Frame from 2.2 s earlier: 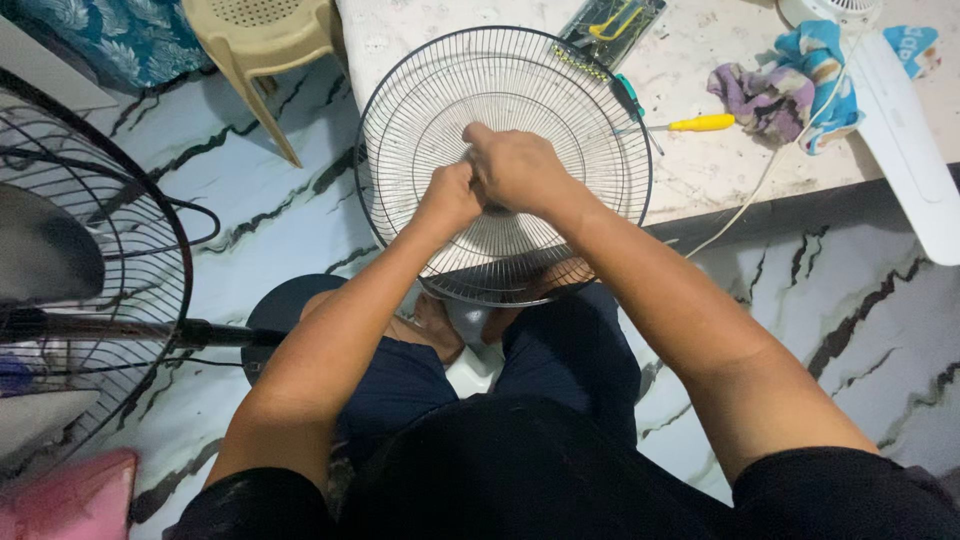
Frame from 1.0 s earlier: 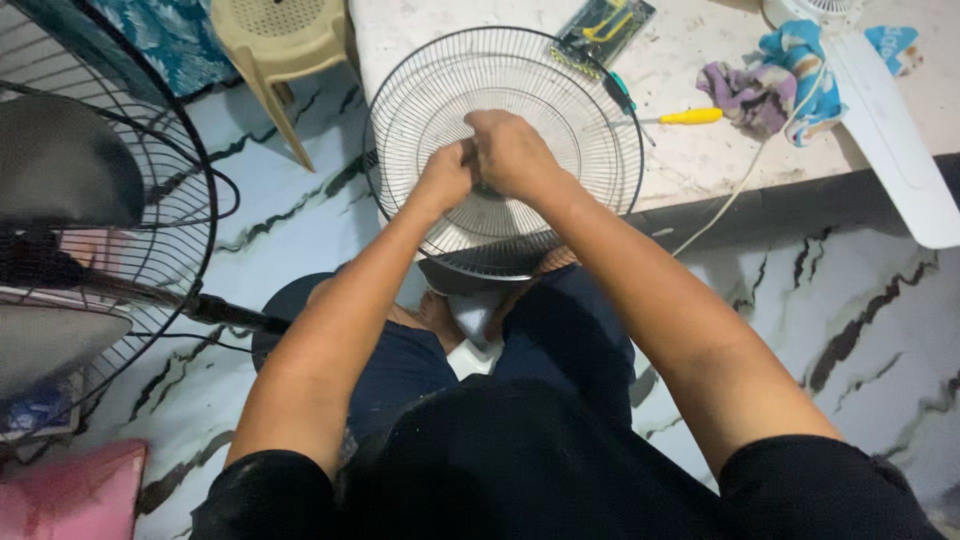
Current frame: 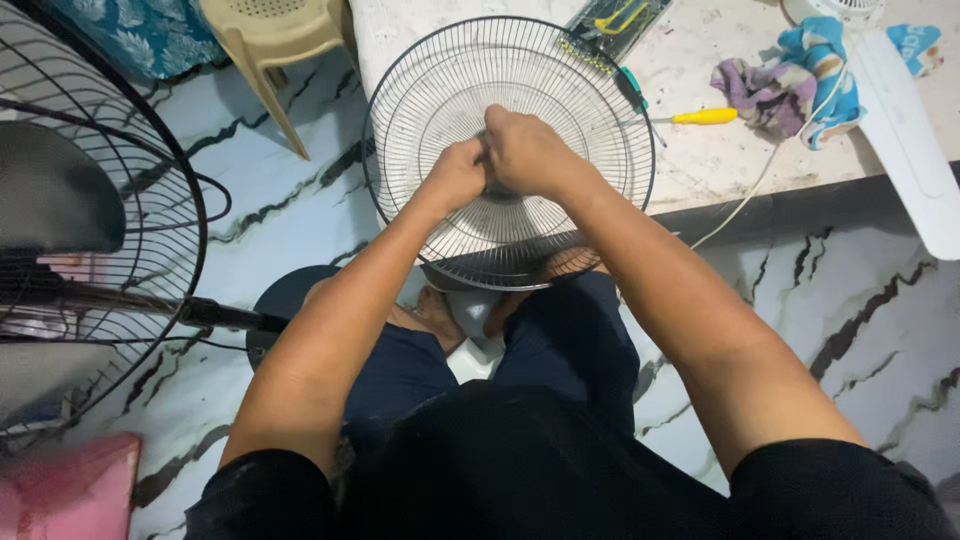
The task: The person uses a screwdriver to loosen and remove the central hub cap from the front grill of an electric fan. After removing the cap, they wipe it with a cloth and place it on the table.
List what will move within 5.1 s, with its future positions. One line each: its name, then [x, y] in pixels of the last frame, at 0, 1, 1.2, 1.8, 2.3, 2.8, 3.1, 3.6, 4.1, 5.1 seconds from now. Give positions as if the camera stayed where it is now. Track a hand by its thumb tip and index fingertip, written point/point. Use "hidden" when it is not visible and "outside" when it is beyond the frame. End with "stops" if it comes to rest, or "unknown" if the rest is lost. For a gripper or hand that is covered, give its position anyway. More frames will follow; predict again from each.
left hand: [491, 166]/[499, 151] [488, 155]/[491, 154] [490, 159]/[491, 153] [486, 158]/[487, 151] [479, 188]/[493, 173] [487, 196]/[492, 178] [492, 195]/[489, 180] [491, 193]/[489, 170] [495, 195]/[493, 175] [498, 184]/[492, 182]
right hand: [486, 147]/[499, 135] [478, 139]/[496, 131] [483, 133]/[493, 127] [477, 135]/[494, 129] [472, 169]/[505, 148] [486, 188]/[496, 168] [488, 184]/[497, 173] [493, 187]/[498, 165] [487, 179]/[496, 157] [483, 188]/[495, 173]

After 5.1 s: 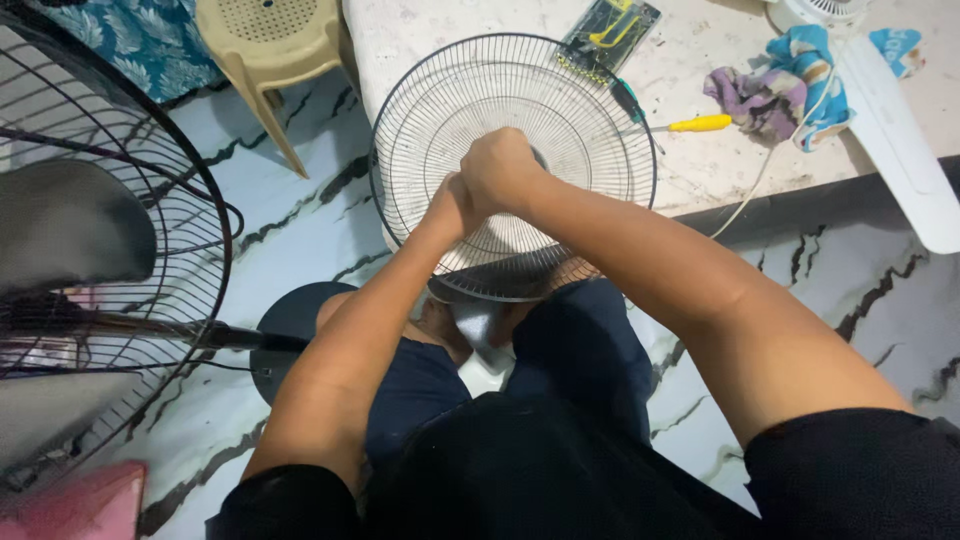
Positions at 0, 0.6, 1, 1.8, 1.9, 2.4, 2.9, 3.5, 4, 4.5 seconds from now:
right hand: [479, 196]/[491, 181] [481, 189]/[498, 167] [490, 195]/[483, 183] [474, 184]/[482, 152] [473, 177]/[495, 152] [468, 180]/[489, 154] [493, 198]/[497, 178] [477, 149]/[499, 143] [491, 154]/[499, 145] [482, 148]/[504, 135]

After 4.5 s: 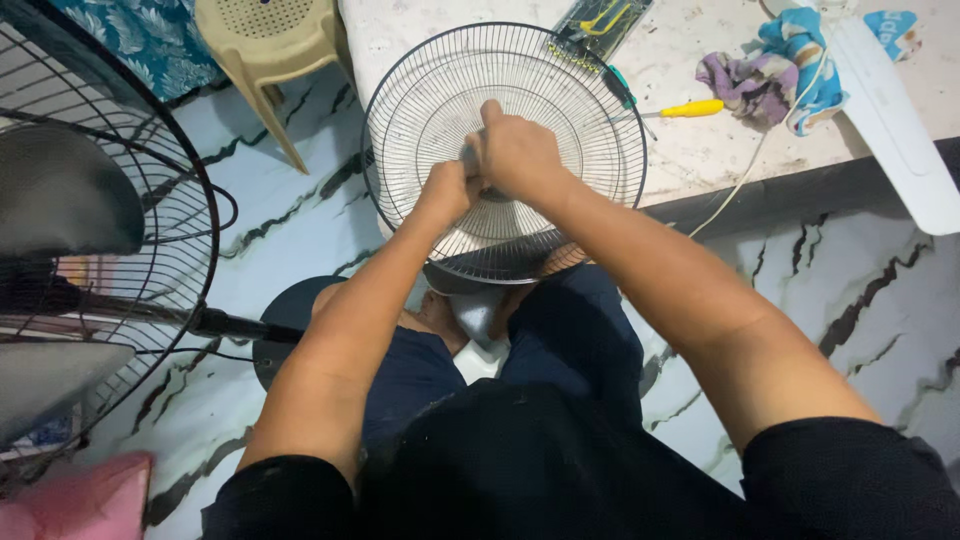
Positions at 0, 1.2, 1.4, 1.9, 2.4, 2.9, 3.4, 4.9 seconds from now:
dark green screwdriver: hidden hidden hidden [492, 130] [483, 132] [474, 134] hidden [541, 159]
left hand: [482, 179]/[482, 173] [485, 186]/[479, 179] [481, 174]/[482, 167] [486, 177]/[492, 169] [483, 178]/[487, 158] [471, 161]/[476, 155] [485, 164]/[491, 148] [481, 192]/[482, 182]
right hand: [473, 138]/[495, 125] [473, 160]/[478, 132] [466, 151]/[484, 123] [471, 128]/[504, 136] [472, 155]/[481, 136] [458, 147]/[485, 135] [479, 150]/[484, 135] [560, 135]/[568, 140]

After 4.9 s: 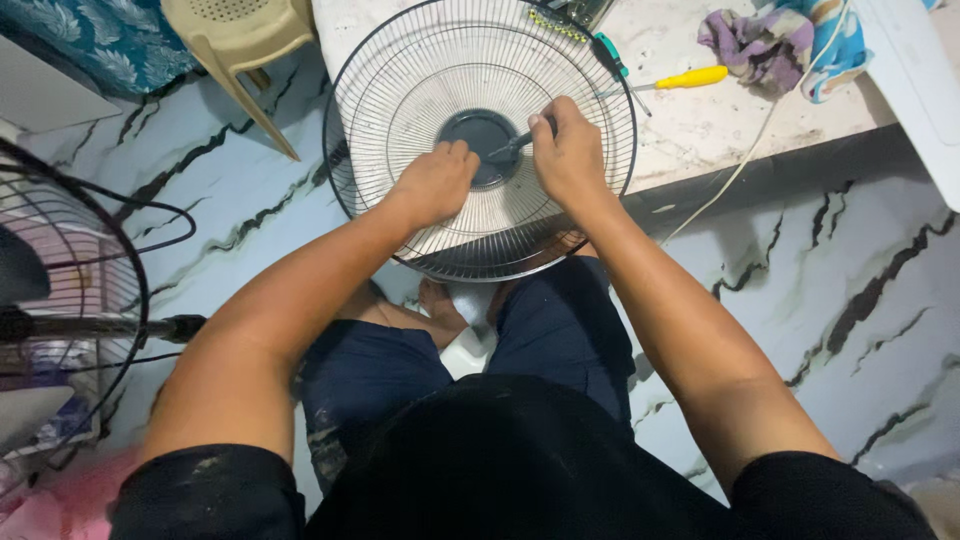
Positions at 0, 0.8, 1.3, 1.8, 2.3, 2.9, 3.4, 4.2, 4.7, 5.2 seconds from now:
dark green screwdriver: [518, 143] [506, 160] [498, 153] [488, 157] [450, 145] [461, 117] [449, 120] [442, 129] [440, 135] hidden
left hand: [460, 179]/[462, 168] [451, 190]/[449, 177] [455, 160]/[461, 163] [462, 167]/[471, 165] [460, 172]/[464, 163] [467, 171]/[465, 152] [458, 162]/[458, 152] [461, 158]/[454, 145] [458, 160]/[458, 152] [454, 147]/[453, 134]
right hand: [536, 116]/[546, 120] [525, 142]/[531, 142] [511, 134]/[518, 133] [496, 134]/[507, 130] [461, 155]/[459, 138] [438, 120]/[466, 101] [441, 133]/[454, 121] [438, 139]/[436, 111] [433, 156]/[438, 117] [434, 140]/[452, 132]

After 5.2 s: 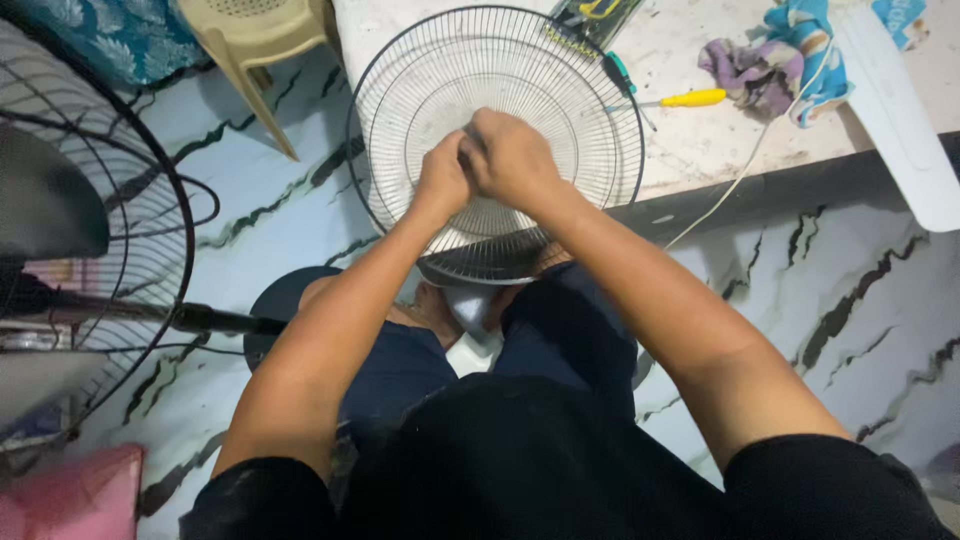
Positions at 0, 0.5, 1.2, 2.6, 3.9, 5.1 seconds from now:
round black wire fan grill: [495, 145] [498, 146] [493, 144] [504, 150] [505, 148] [517, 144]
dark green screwdriver: hidden hidden hidden [516, 128] [526, 175] [554, 192]
left hand: [475, 152]/[475, 140] [482, 164]/[488, 149] [487, 169]/[490, 149] [475, 185]/[477, 170] [478, 179]/[464, 180] [572, 134]/[565, 149]
right hand: [463, 143]/[481, 137] [485, 155]/[487, 143] [483, 164]/[484, 151] [519, 135]/[522, 122] [524, 194]/[538, 186] [591, 136]/[589, 137]

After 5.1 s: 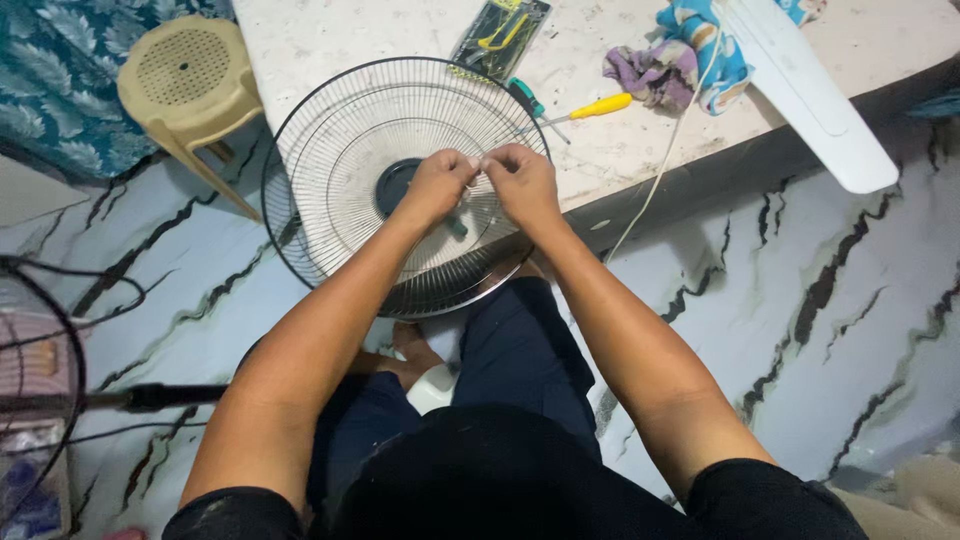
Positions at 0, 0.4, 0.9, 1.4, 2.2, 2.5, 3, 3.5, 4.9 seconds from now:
round black wire fan grill: [408, 187] [408, 187] [408, 187] [408, 187] [397, 190] [395, 189] [389, 179] [392, 175] [387, 118]
dark green screwdriver: [454, 225] [454, 225] [454, 225] [454, 225] [422, 208] [416, 189] [409, 171] [414, 166] [444, 153]
left hand: [476, 161]/[476, 175] [528, 113]/[529, 110] [537, 117]/[533, 114] [521, 122]/[521, 114] [406, 220]/[400, 212] [406, 232]/[406, 215] [408, 232]/[407, 220] [410, 222]/[408, 213] [408, 166]/[403, 159]
right hand: [487, 162]/[488, 163] [552, 116]/[551, 114] [558, 120]/[562, 121] [571, 110]/[572, 107] [441, 231]/[446, 207] [436, 190]/[435, 180] [421, 174]/[426, 169] [435, 156]/[439, 155] [466, 167]/[477, 161]

